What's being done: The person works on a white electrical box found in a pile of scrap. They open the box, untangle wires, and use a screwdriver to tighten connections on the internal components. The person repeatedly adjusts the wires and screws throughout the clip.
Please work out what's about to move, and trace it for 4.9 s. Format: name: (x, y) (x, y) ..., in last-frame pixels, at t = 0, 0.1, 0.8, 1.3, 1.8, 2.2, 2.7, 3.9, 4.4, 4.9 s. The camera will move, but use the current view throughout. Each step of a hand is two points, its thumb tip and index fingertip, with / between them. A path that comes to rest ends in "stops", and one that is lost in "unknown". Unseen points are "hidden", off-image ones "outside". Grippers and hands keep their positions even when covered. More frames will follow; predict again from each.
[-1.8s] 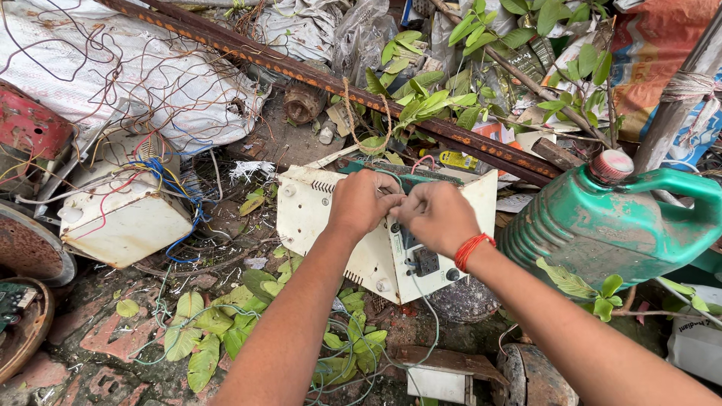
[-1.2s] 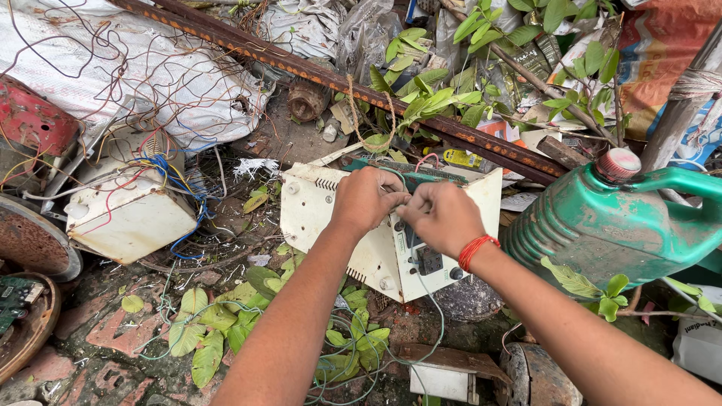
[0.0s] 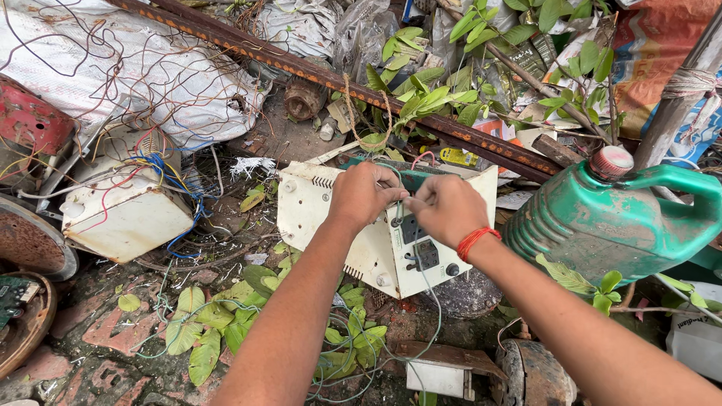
thin green wire: (417, 259) (398, 271) (389, 283) (410, 260) (446, 275) (396, 296) (431, 266) (396, 279) (435, 269) (395, 231)
right hand: (408, 207)/(423, 214) (381, 232)/(398, 239) (370, 254)/(387, 259) (400, 205)/(412, 209) (433, 236)/(443, 236) (371, 239)/(381, 240) (427, 204)/(438, 205) (375, 225)/(384, 224) (433, 233)/(438, 237) (382, 265)/(388, 267)

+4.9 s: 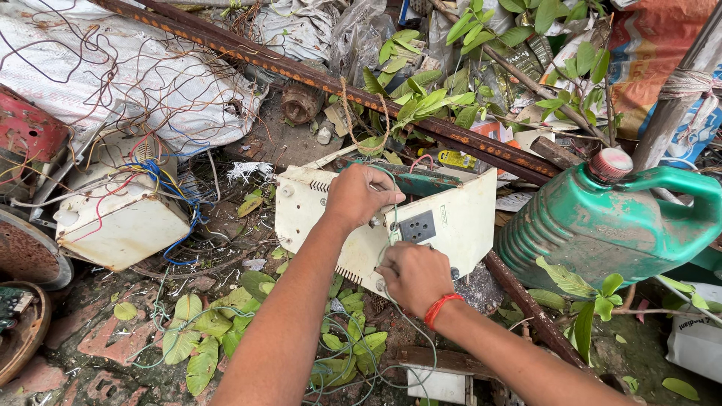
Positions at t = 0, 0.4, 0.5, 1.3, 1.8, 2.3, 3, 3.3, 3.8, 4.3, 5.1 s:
thin green wire: (396, 235) (420, 270) (406, 281) (412, 286) (449, 287) (408, 242) (404, 248) (399, 237) (406, 241) (393, 235) (396, 237)
right hand: (383, 268)/(389, 271) (431, 220)/(438, 222) (410, 205)/(418, 207) (398, 218)/(405, 218) (435, 214)/(442, 217) (428, 254)/(431, 257) (423, 263)/(425, 267) (406, 206)/(411, 207) (429, 247)/(434, 251) (380, 269)/(383, 270) (409, 271)/(408, 272)

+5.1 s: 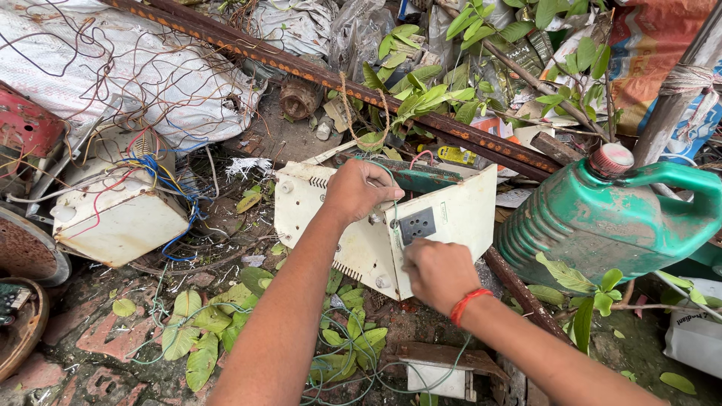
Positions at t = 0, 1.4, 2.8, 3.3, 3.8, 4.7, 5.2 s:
thin green wire: (398, 232) (398, 231) (395, 243) (419, 259) (394, 232) (392, 237) (415, 274)
right hand: (412, 267)/(411, 268) (412, 267)/(410, 268) (395, 264)/(386, 273) (433, 225)/(434, 226) (387, 269)/(397, 270) (384, 267)/(390, 268) (399, 213)/(404, 217)

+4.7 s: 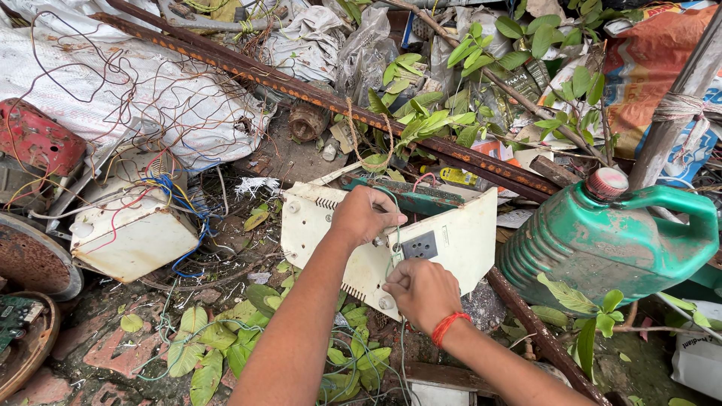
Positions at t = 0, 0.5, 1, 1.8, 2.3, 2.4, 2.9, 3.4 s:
thin green wire: (394, 257) (417, 294) (443, 281) (422, 286) (403, 255) (443, 284) (398, 259) (412, 270)
left hand: (405, 222)/(395, 220) (402, 220)/(393, 220) (403, 220)/(394, 219) (398, 218)/(391, 218) (401, 220)/(391, 219) (401, 220)/(391, 219) (402, 222)/(391, 220) (413, 237)/(396, 220)
right hand: (386, 286)/(392, 287) (400, 234)/(405, 238) (432, 229)/(437, 233) (407, 223)/(412, 224) (425, 262)/(432, 265) (427, 238)/(434, 242) (403, 287)/(412, 288) (416, 282)/(419, 287)

